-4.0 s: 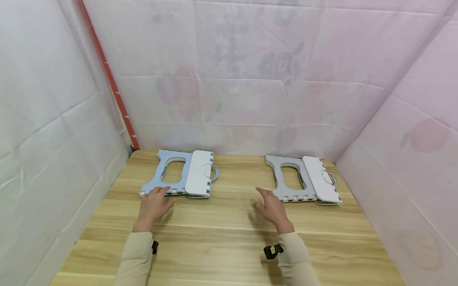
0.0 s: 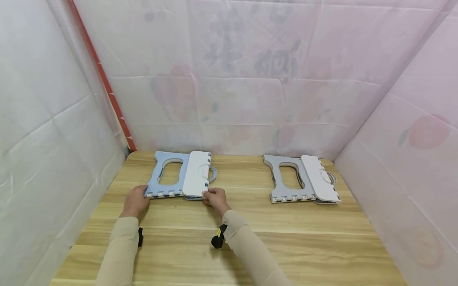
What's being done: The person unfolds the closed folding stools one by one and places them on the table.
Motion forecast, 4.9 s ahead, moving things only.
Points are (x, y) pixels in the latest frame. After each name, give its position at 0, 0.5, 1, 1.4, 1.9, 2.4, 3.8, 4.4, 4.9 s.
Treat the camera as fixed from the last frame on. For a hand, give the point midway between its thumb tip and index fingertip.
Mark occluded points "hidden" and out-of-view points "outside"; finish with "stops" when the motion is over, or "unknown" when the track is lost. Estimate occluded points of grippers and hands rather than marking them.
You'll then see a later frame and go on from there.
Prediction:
blue and white folding stool: (180, 175) (181, 175) (183, 178) (183, 178) (184, 176) (184, 175) (189, 175) stops
left hand: (150, 193) (151, 194) (152, 196) (155, 198) (158, 199) (154, 200) (160, 203) (162, 203) (165, 204)
right hand: (210, 194) (210, 194) (210, 198) (211, 196) (213, 191) (214, 189) (216, 187) (216, 185) (217, 183)

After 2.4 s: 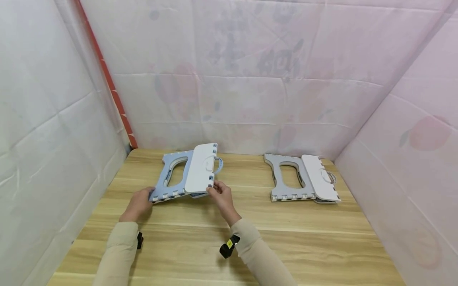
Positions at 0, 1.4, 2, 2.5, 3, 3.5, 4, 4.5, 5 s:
blue and white folding stool: (186, 172) (190, 173) (191, 172) (192, 171) (192, 170) (193, 170) (194, 169) (196, 167) (197, 167)
left hand: (155, 197) (162, 200) (164, 200) (166, 201) (167, 202) (169, 203) (172, 204) (177, 205) (181, 207)
right hand: (215, 187) (218, 185) (218, 183) (218, 181) (216, 180) (215, 178) (213, 179) (215, 177) (213, 175)

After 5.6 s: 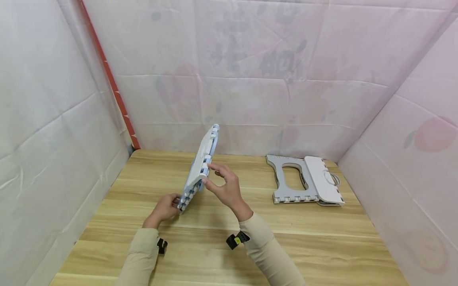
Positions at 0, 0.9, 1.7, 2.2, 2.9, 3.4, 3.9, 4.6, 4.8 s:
left hand: (185, 208) (192, 208) (194, 208) (196, 209) (196, 209) (195, 209) (196, 207) (194, 194) (193, 192)
right hand: (212, 175) (208, 171) (205, 167) (202, 168) (195, 167) stops

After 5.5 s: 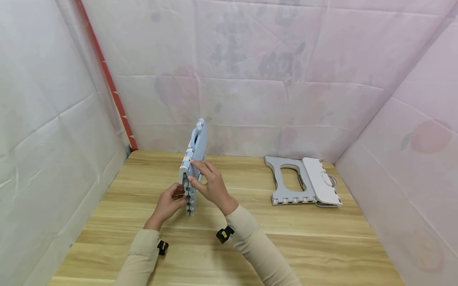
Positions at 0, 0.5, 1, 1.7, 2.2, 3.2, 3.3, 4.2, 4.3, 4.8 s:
left hand: (192, 195) (192, 195) (193, 195) (193, 196) (193, 195) (187, 194) (187, 194) (185, 195) (184, 194) (181, 193)
right hand: (195, 170) (201, 179) (200, 183) (196, 187) (196, 187) (201, 189) (201, 188) (207, 188) stops

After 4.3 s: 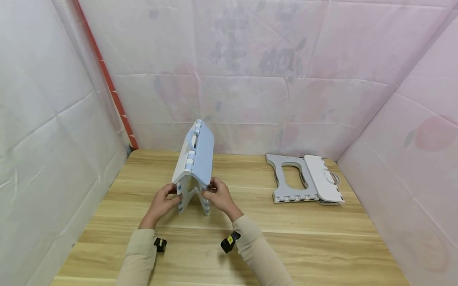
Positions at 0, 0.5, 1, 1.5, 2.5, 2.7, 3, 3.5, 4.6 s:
left hand: (186, 195) (183, 194) (182, 193) (180, 192) (178, 191) (178, 191) (177, 191) (178, 191) (173, 181)
right hand: (209, 189) (211, 189) (212, 189) (213, 189) (215, 188) (215, 188) (215, 187) (215, 186) (220, 171)

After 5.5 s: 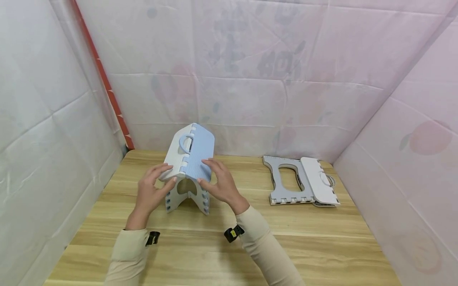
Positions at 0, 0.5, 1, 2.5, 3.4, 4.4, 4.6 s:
left hand: (178, 175) (181, 175) (183, 175) (187, 176) (188, 177) (194, 182) (198, 182)

